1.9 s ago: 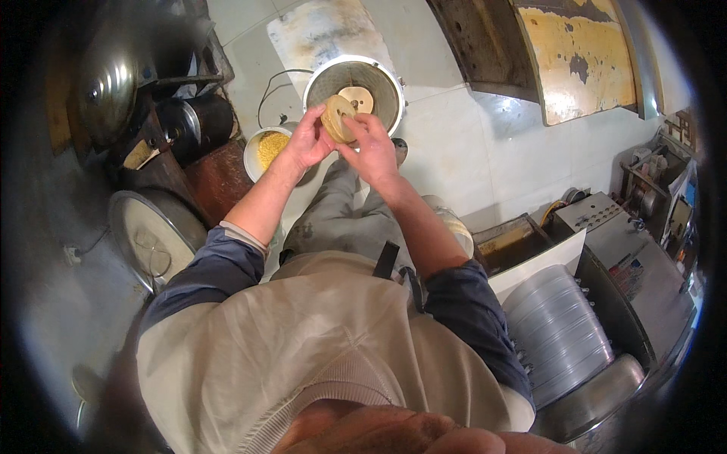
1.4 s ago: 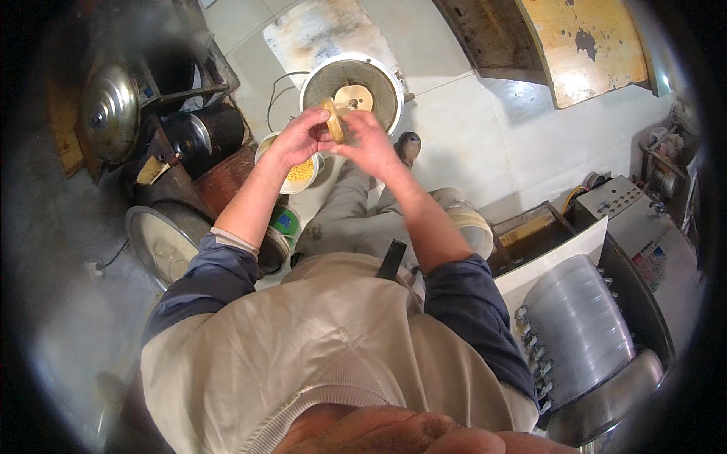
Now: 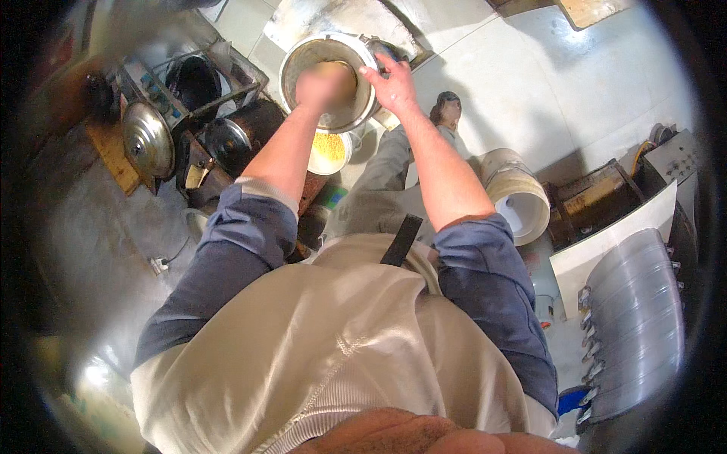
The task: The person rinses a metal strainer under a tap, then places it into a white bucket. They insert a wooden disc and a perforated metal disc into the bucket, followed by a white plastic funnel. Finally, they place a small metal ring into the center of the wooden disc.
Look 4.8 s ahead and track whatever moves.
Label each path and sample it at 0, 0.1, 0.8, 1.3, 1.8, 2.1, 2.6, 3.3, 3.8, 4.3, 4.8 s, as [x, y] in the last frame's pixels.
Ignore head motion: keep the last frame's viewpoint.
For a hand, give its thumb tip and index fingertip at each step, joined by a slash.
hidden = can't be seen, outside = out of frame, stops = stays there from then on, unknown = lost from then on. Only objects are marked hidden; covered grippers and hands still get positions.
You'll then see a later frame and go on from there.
thick tan disc with center hole: [335, 79] [334, 79] [335, 79] [337, 79] [340, 78] [337, 73] [344, 72] [346, 79] [341, 75] [382, 146] [409, 153]
left hand: [348, 72]/[323, 73] [345, 68]/[312, 76] [353, 90]/[319, 76] [356, 89]/[322, 77] [357, 90]/[321, 72] [348, 85]/[325, 67] [333, 82]/[330, 77] [338, 84]/[329, 77] [353, 91]/[326, 53] [376, 159]/[358, 116] [365, 105]/[357, 87]
right hand: [360, 72]/[377, 57] [360, 72]/[378, 57] [362, 73]/[379, 56] [364, 75]/[381, 57] [365, 76]/[379, 48] [345, 77]/[344, 62] [357, 70]/[353, 56] [359, 88]/[359, 70] [356, 100]/[367, 76] [393, 123]/[386, 115] [413, 131]/[407, 127]

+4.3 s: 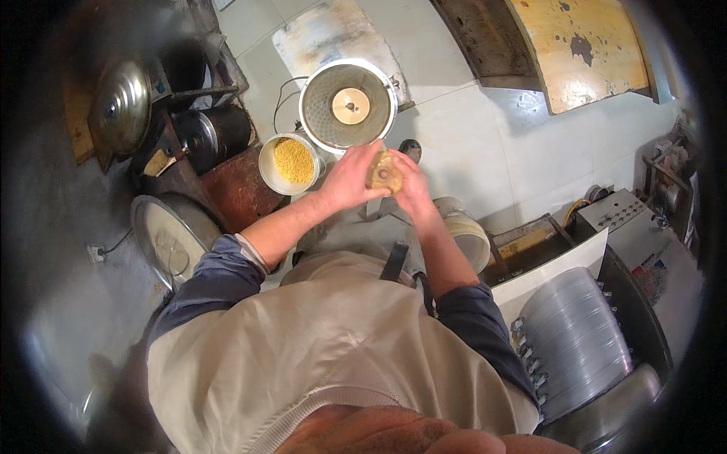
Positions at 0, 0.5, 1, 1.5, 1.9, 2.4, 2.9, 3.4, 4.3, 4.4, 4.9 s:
thick tan disc with center hole: [384, 174] [399, 184] [399, 187] [397, 192] [406, 186] [402, 189] [402, 185] [395, 187] [403, 181] [408, 178] [363, 147]
left hand: [379, 183]/[375, 142] [369, 135]/[362, 118] [367, 129]/[361, 115] [356, 111]/[361, 105] [355, 99]/[353, 95] [349, 112]/[345, 99] [361, 127]/[352, 121] [343, 106]/[343, 101] [363, 108]/[361, 99] [358, 110]/[358, 99] [371, 170]/[350, 122]
right hand: [396, 156]/[388, 148] [408, 166]/[401, 162] [408, 170]/[401, 165] [405, 178]/[399, 171] [412, 169]/[406, 165] [414, 172]/[409, 166] [411, 168]/[406, 163] [401, 171]/[396, 166] [410, 168]/[404, 165] [418, 163]/[410, 159] [374, 125]/[358, 128]

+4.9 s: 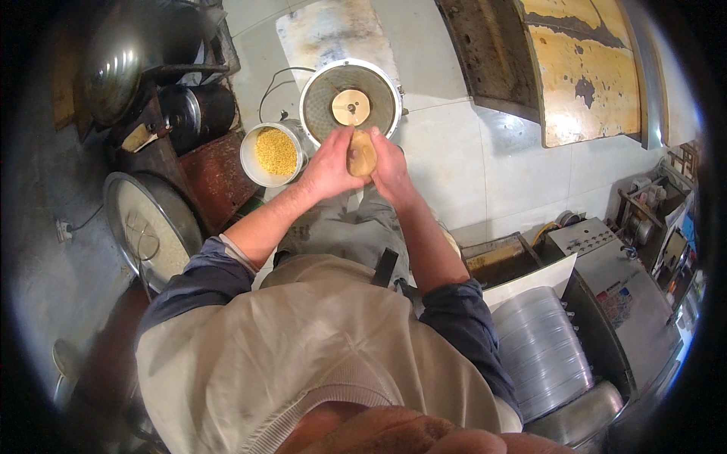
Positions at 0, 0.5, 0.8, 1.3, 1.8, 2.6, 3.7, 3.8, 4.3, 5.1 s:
thick tan disc with center hole: [361, 153] [340, 130] [336, 126] [336, 119] [330, 111] [339, 104] [344, 106] [345, 107] [351, 102] [353, 103]
left hand: [366, 178]/[352, 126] [332, 137]/[333, 108] [320, 118]/[337, 109] [329, 108]/[335, 111] [324, 99]/[328, 100] [348, 109]/[328, 85] [351, 122]/[330, 92] [352, 124]/[331, 94] [347, 112]/[339, 93] [355, 125]/[342, 96]
right hand: [377, 133]/[358, 132] [337, 154]/[350, 137] [337, 154]/[351, 136] [361, 121]/[373, 110] [384, 123]/[395, 119] [381, 118]/[389, 115] [382, 122]/[393, 119] [385, 121]/[396, 116] [362, 108]/[361, 96] [363, 114]/[365, 95]

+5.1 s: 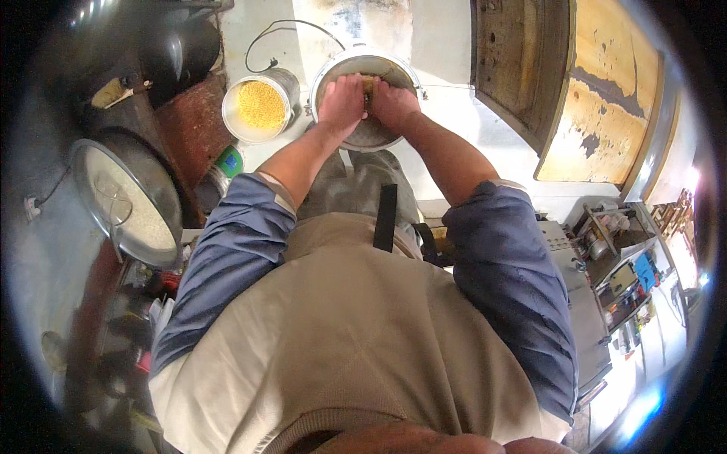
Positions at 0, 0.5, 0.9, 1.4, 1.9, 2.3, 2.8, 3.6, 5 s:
left hand: [365, 113]/[357, 79] [365, 114]/[363, 75] [366, 114]/[358, 73] [362, 101]/[362, 72] [357, 99]/[358, 89] [357, 108]/[358, 83] [355, 101]/[355, 84] [562, 206]/[559, 204] [655, 297]/[654, 305]
right hand: [375, 103]/[381, 81] [404, 102]/[428, 84] [400, 104]/[421, 85] [371, 100]/[375, 81] [372, 98]/[378, 72] [366, 103]/[377, 79] [401, 120]/[406, 98] [552, 245]/[549, 244] [650, 255]/[650, 253]

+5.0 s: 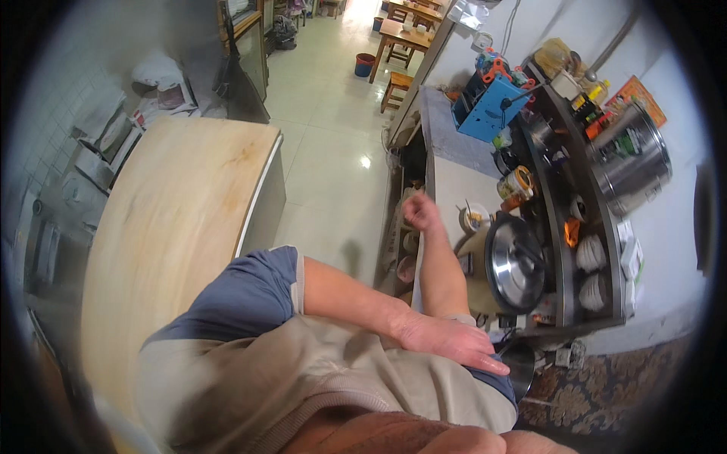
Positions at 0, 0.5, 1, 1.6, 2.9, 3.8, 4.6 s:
left hand: [466, 370]/[507, 371] [450, 98]/[468, 88] [381, 35]/[383, 33] [289, 77]/[287, 80] [304, 20]/[302, 25] stops
right hand: [415, 193]/[409, 197] [383, 77]/[384, 82] [392, 87]/[393, 89] [358, 39]/[358, 41] outside outside outside

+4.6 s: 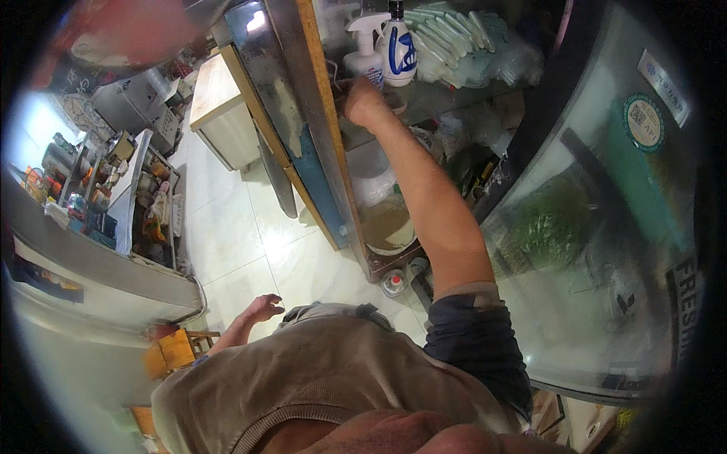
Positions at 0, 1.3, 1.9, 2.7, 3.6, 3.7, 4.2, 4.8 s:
small pale round cap: [394, 102] [192, 221] [135, 178] [149, 104] [170, 66] [169, 65] [185, 50] [213, 39]
metal hook wrench: [335, 79] [200, 183] hidden hidden [202, 58] [203, 55] [215, 44] [217, 44]
left hand: [284, 311]/[280, 299] [170, 209]/[177, 207] [136, 182]/[141, 182] [149, 108]/[152, 108] [170, 70]/[171, 71] [170, 73]/[170, 74] [184, 53]/[185, 53] [210, 36]/[211, 36]
right hand: [337, 102]/[338, 97] [198, 196]/[204, 195] [202, 172]/[204, 172] [191, 117]/[193, 118] [201, 60]/[202, 61] [203, 56]/[205, 57] [215, 45]/[217, 46] [220, 39]/[223, 38]

